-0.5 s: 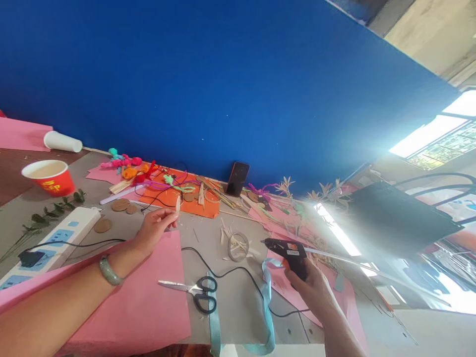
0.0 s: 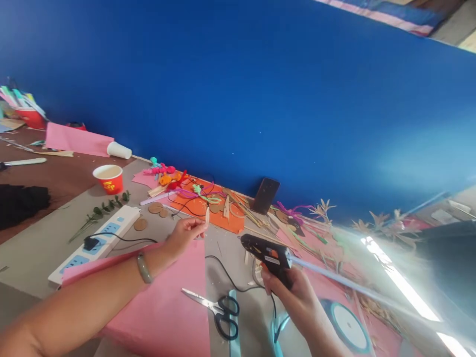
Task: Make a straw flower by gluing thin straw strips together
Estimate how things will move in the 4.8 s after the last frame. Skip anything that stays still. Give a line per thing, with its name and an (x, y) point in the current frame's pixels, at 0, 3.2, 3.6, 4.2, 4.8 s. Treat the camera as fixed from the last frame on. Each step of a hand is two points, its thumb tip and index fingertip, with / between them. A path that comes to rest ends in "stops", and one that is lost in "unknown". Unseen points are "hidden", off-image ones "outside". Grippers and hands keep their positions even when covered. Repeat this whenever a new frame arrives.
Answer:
black hot glue gun: (271, 257) hidden (225, 242) (266, 254) (294, 263)
pale straw flower bud: (207, 216) (214, 225) (214, 225) (212, 223) (210, 220)
left hand: (207, 225)/(207, 229) (209, 234)/(211, 238) (209, 235)/(212, 238) (209, 233)/(208, 240) (208, 227)/(207, 234)

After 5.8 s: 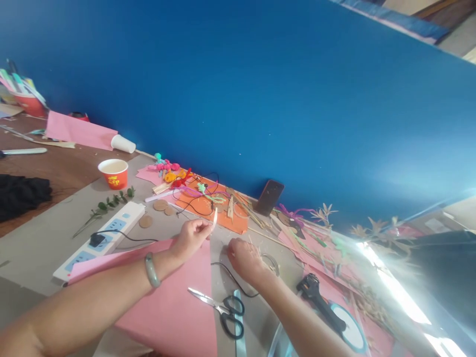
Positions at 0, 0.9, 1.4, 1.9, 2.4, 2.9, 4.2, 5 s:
pale straw flower bud: (215, 217) (216, 218) (216, 218) (216, 219) (217, 220) (216, 219) (205, 203) (210, 207)
left hand: (214, 226)/(212, 231) (214, 227)/(213, 234) (216, 227)/(216, 233) (216, 228)/(217, 233) (217, 230)/(216, 233) (214, 229)/(213, 231) (205, 212)/(203, 214) (211, 216)/(208, 219)
right hand: (233, 250)/(232, 252) (218, 243)/(220, 244) (215, 237)/(218, 240) (214, 238)/(218, 241) (212, 238)/(215, 241) (263, 233)/(263, 232) (216, 226)/(215, 229) (221, 230)/(221, 231)

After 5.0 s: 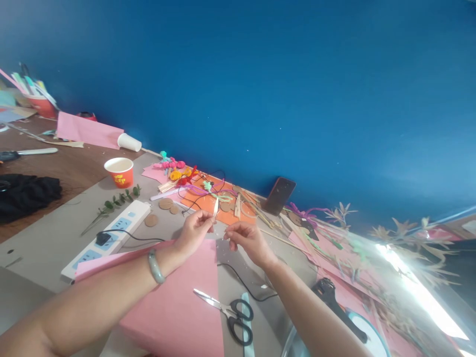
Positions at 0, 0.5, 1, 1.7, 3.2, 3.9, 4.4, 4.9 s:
pale straw flower bud: (216, 207) (220, 210) (220, 211) (222, 213) (225, 218) (227, 220) stops
left hand: (217, 216)/(214, 219) (220, 220)/(219, 222) (220, 221)/(218, 223) (222, 222)/(219, 224) (224, 225)/(220, 225) (226, 228)/(222, 229) (227, 230)/(224, 232) (226, 232)/(225, 232)

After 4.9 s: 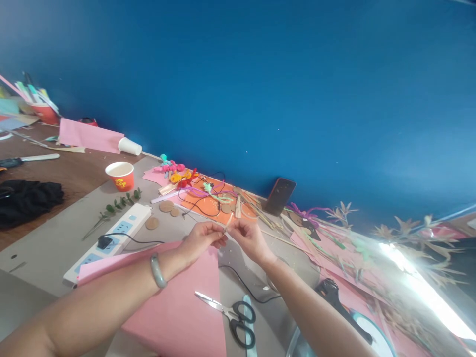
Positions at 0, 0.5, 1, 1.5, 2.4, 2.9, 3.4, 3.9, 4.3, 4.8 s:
right hand: (228, 228)/(229, 233) (230, 227)/(231, 232) (229, 226)/(230, 231) (229, 225)/(229, 230) (229, 225)/(231, 230) (229, 225)/(230, 230) (229, 225)/(230, 230) (238, 220)/(239, 227) (229, 230)/(232, 233) (235, 227)/(233, 223)

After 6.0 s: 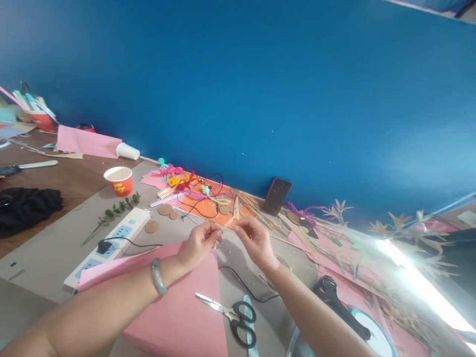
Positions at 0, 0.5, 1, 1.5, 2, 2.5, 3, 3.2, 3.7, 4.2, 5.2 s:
pale straw flower bud: (228, 224) (229, 224) (229, 225) (228, 224) (228, 224) (222, 218) (223, 219) (221, 214) (221, 217) (222, 218) (225, 221)
small straw strip petal: hidden hidden hidden hidden hidden hidden hidden hidden (271, 267) (294, 272) (267, 264)
small clear round container with straw strips: (281, 270) (281, 270) (281, 270) (281, 270) (281, 270) (281, 270) (281, 270) (281, 270) (281, 270) (281, 270) (256, 252)
left hand: (222, 230)/(220, 238) (224, 232)/(222, 237) (223, 234)/(223, 232) (223, 233)/(221, 232) (222, 233)/(221, 237) (219, 227)/(217, 230) (219, 228)/(216, 233) (217, 226)/(215, 228) (218, 228)/(215, 229) (218, 228)/(215, 230) (220, 231)/(218, 233)
right hand: (233, 226)/(235, 230) (228, 226)/(229, 233) (228, 223)/(231, 233) (227, 223)/(231, 233) (227, 223)/(231, 232) (258, 214)/(255, 213) (275, 279)/(270, 275) (267, 279)/(266, 281) (273, 256)/(275, 263) (300, 271)/(300, 275) (273, 254)/(271, 257)

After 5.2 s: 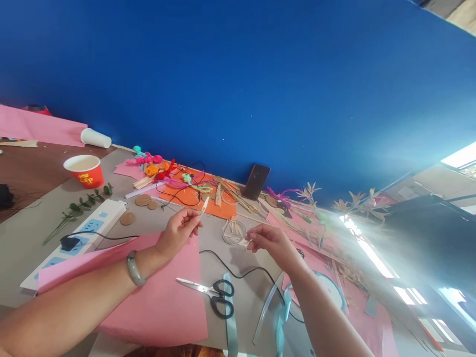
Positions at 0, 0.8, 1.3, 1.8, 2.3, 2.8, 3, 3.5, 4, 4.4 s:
pale straw flower bud: (205, 206) (210, 210) (212, 211) (211, 214) (212, 214) (211, 212) (209, 210) (210, 210) (213, 215) (215, 220)
small straw strip petal: (245, 243) (214, 219) (215, 221) (216, 223) (221, 220) (222, 220) (221, 221) (218, 224) (218, 227) (217, 228)
left hand: (200, 216)/(199, 219) (206, 221)/(205, 225) (206, 222)/(204, 227) (206, 223)/(204, 227) (207, 224)/(205, 227) (206, 223)/(205, 227) (205, 221)/(204, 225) (205, 221)/(203, 225) (208, 226)/(205, 231) (209, 230)/(207, 232)
right hand: (250, 233)/(249, 236) (217, 220)/(218, 217) (216, 221)/(220, 213) (211, 226)/(211, 227) (218, 220)/(217, 227) (218, 221)/(218, 228) (219, 221)/(216, 227) (218, 225)/(222, 231) (221, 226)/(220, 229) (221, 230)/(220, 234)

